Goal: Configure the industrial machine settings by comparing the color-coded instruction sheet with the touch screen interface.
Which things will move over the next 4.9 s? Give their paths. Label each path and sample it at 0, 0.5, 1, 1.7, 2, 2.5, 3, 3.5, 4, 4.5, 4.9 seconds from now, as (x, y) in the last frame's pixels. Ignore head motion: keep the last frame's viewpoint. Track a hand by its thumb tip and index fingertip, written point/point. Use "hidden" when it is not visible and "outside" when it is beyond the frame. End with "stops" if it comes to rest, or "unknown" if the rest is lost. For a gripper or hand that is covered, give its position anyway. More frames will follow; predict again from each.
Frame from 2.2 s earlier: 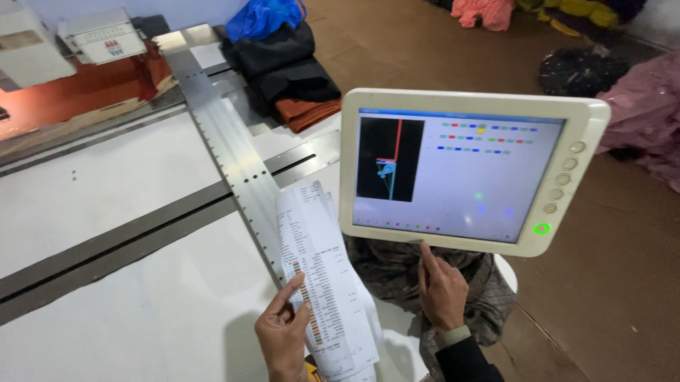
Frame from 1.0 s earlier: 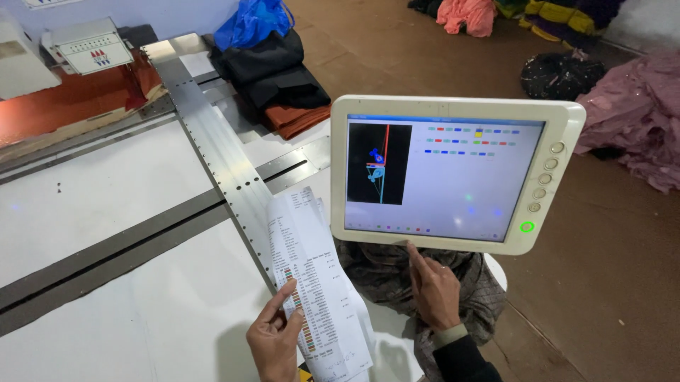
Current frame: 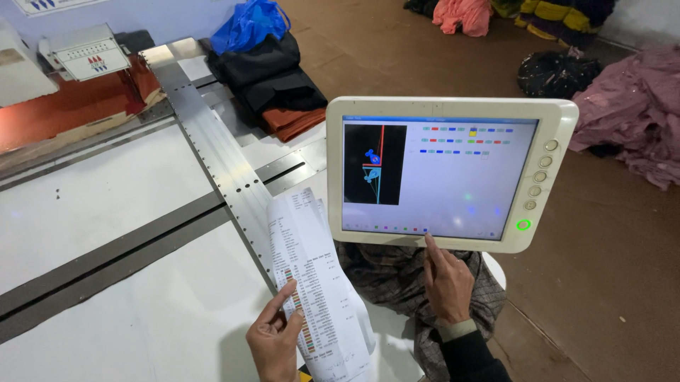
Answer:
right hand: (426, 256)/(429, 234) (417, 265)/(418, 242) (361, 254)/(356, 230) (410, 266)/(407, 241) (432, 262)/(432, 238) (432, 261)/(433, 236) (416, 269)/(415, 245) (360, 254)/(355, 230) (397, 268)/(393, 244) (431, 265)/(431, 240) (429, 260)/(431, 235)

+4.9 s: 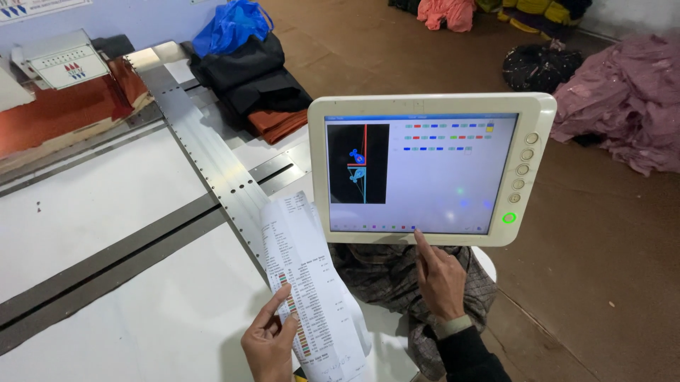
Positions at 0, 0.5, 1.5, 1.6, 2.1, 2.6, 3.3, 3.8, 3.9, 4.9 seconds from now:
right hand: (418, 255)/(420, 230) (418, 262)/(418, 238) (347, 253)/(340, 230) (350, 255)/(343, 233) (409, 263)/(409, 239) (411, 255)/(411, 230) (401, 268)/(401, 242) (354, 259)/(347, 237) (350, 257)/(343, 234) (419, 257)/(421, 231)

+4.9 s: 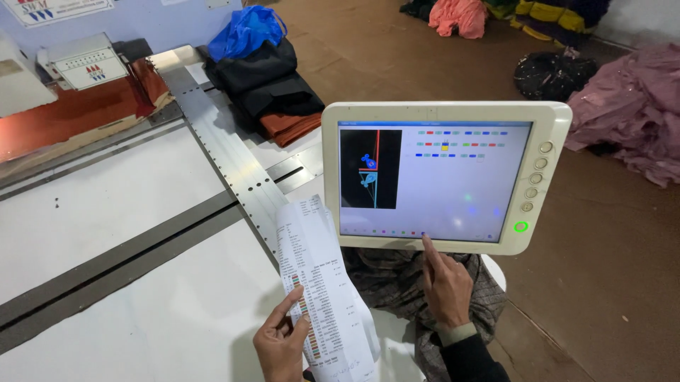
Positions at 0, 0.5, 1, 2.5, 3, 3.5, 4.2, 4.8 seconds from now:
right hand: (425, 260)/(427, 234) (422, 268)/(423, 245) (404, 268)/(405, 245) (407, 270)/(404, 246) (414, 268)/(412, 243) (415, 259)/(416, 235) (414, 265)/(414, 241) (412, 268)/(412, 242)

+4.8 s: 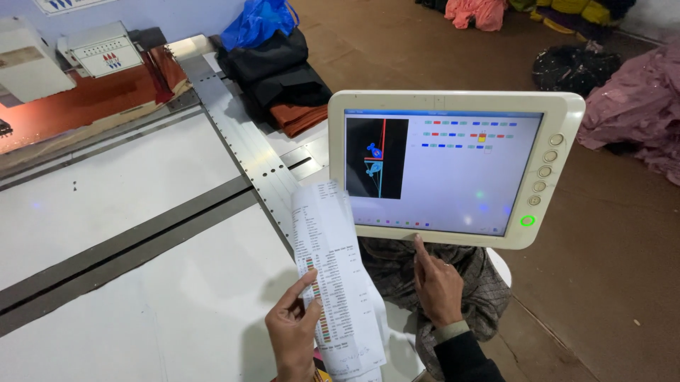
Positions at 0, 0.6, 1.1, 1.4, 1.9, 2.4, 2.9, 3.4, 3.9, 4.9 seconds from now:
printed color-coded instruction sheets: (334, 278) (357, 274) (355, 273) (353, 269) (351, 268) (344, 261) (341, 264) (341, 265) (334, 266) (310, 273)
left hand: (321, 299)/(314, 274) (341, 297)/(336, 265) (340, 297)/(337, 262) (339, 298)/(334, 261) (335, 304)/(336, 260) (332, 299)/(322, 256) (330, 300)/(321, 258) (328, 303)/(320, 259) (321, 308)/(316, 261) (298, 309)/(290, 269)
right hand: (418, 262)/(420, 237) (417, 262)/(416, 237) (412, 265)/(414, 239) (410, 266)/(410, 237) (410, 268)/(410, 238) (408, 266)/(411, 237) (409, 267)/(410, 235) (409, 266)/(410, 235) (410, 266)/(413, 234) (367, 252)/(365, 228)

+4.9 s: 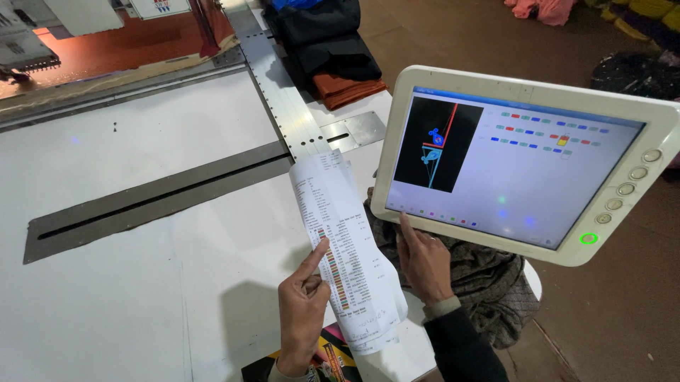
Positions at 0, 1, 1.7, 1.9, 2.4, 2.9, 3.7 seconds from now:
printed color-coded instruction sheets: (344, 249) (360, 249) (365, 247) (366, 245) (372, 245) (378, 244) (369, 240)
left hand: (328, 283)/(324, 242) (340, 284)/(337, 238) (350, 284)/(345, 239) (354, 285)/(346, 238) (357, 285)/(350, 238) (370, 272)/(366, 248) (364, 264)/(358, 241)
right hand: (399, 238)/(401, 214) (419, 247)/(416, 222) (418, 249)/(417, 222) (416, 248)/(418, 221) (395, 258)/(390, 242) (410, 255)/(404, 241) (464, 263)/(470, 240)

